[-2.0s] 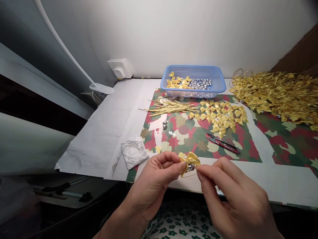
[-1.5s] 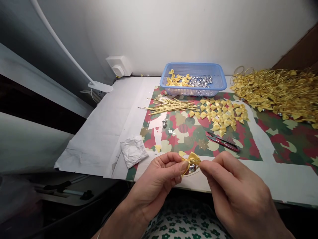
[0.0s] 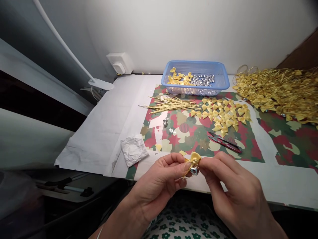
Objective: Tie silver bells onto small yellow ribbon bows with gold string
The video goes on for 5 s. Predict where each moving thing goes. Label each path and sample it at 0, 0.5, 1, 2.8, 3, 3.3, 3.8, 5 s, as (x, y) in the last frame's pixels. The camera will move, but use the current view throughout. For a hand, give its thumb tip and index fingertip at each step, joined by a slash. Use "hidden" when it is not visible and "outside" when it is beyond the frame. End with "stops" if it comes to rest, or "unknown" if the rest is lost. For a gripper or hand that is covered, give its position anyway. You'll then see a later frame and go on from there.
yellow ribbon bow with silver bell and gold string: (194, 163) (195, 164) (195, 163) (188, 154) (188, 153) (184, 149) (177, 156) (187, 158)
left hand: (194, 168)/(187, 162) (196, 166)/(186, 166) (196, 166)/(185, 168) (188, 155)/(182, 158) (185, 155)/(182, 158) (181, 152)/(180, 156) (180, 157)/(177, 159) (185, 155)/(178, 154)
right hand: (210, 167)/(200, 172) (206, 168)/(199, 174) (205, 168)/(196, 173) (213, 162)/(208, 155) (212, 167)/(208, 159) unknown

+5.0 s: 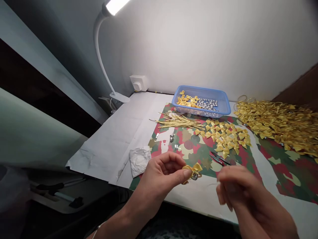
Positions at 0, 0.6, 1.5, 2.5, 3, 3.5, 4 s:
yellow ribbon bow with silver bell and gold string: (194, 171) (198, 183) (202, 187) (203, 189) (203, 191) (195, 179) (193, 179)
left hand: (193, 169)/(186, 167) (196, 175)/(198, 175) (198, 184)/(204, 193) (204, 192)/(205, 197) (207, 192)/(202, 205) (198, 178)/(192, 197) (194, 178)/(188, 195)
right hand: (224, 181)/(215, 177) (204, 179)/(204, 193) (205, 182)/(211, 198) (206, 186)/(209, 201) (205, 188)/(213, 203) (240, 190)/(237, 178) (205, 196)/(196, 196)

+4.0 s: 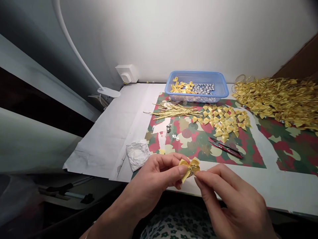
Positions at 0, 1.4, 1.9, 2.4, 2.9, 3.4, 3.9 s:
left hand: (191, 167)/(186, 186) (190, 164)/(191, 152) (191, 171)/(196, 169) (189, 173)/(194, 175) (186, 171)/(193, 172) stops
right hand: (204, 183)/(194, 184) (205, 174)/(198, 179) (205, 176)/(198, 178) (205, 180)/(198, 181) (204, 183)/(196, 184) (204, 181)/(195, 184) (204, 181)/(196, 186)

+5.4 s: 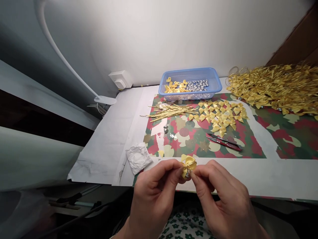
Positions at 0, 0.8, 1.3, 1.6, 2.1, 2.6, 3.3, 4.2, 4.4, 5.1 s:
yellow ribbon bow with silver bell and gold string: (188, 167) (190, 169) (195, 175) (194, 175) (192, 175) stops
left hand: (182, 170)/(189, 171) (181, 178)/(191, 175) (192, 182)/(196, 178) (196, 177)/(194, 175) (193, 176)/(189, 175) (191, 173)/(188, 172) (191, 173)/(189, 173) (192, 178)/(192, 177) stops
right hand: (198, 177)/(192, 183) (199, 176)/(194, 185) (203, 176)/(200, 185) (203, 178)/(196, 183) (202, 178)/(193, 181) (204, 179)/(191, 173) (204, 179)/(190, 170) (203, 178)/(190, 176) (203, 178)/(190, 175) (202, 178)/(191, 178)

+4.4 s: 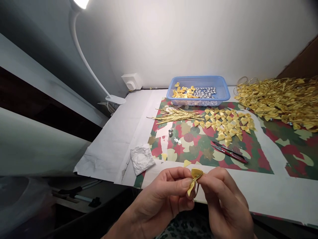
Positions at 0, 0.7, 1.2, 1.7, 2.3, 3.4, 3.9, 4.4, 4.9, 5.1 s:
yellow ribbon bow with silver bell and gold string: (195, 179) (196, 179) (194, 178) (192, 177) (192, 177) (189, 178) (190, 170) (192, 173) (195, 171) (194, 167)
left hand: (196, 183)/(196, 182) (196, 181)/(197, 181) (196, 179)/(193, 180) (194, 176)/(192, 179) (193, 177)/(191, 180) (190, 176)/(195, 180) (189, 171)/(190, 173) (190, 172)/(189, 175) (191, 176)/(194, 179) (189, 170)/(193, 175)
right hand: (206, 186)/(194, 181) (206, 185)/(195, 185) (203, 186)/(195, 184) (204, 187)/(193, 181) (205, 186)/(194, 180) (199, 176)/(187, 174) (217, 188)/(212, 195) (230, 176)/(226, 178) (200, 167)/(197, 175) (217, 159)/(208, 149)

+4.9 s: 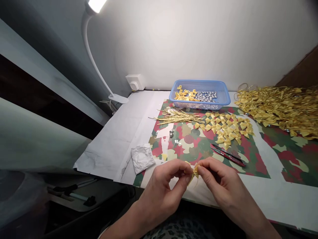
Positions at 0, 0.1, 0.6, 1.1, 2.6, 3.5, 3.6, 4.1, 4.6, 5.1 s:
yellow ribbon bow with silver bell and gold string: (195, 171) (194, 167) (191, 163) (194, 162) (192, 164) (190, 164) (189, 160) (188, 167) (190, 167) (193, 171)
left hand: (191, 175)/(194, 179) (189, 170)/(193, 175) (181, 167)/(191, 172) (194, 166)/(192, 176) (191, 166)/(192, 174) (193, 168)/(191, 178) (193, 168)/(190, 178) (192, 166)/(186, 174) (186, 163)/(181, 170) (198, 171)/(196, 176)
right hand: (200, 168)/(196, 175) (217, 160)/(209, 150) (272, 160)/(275, 164) unknown

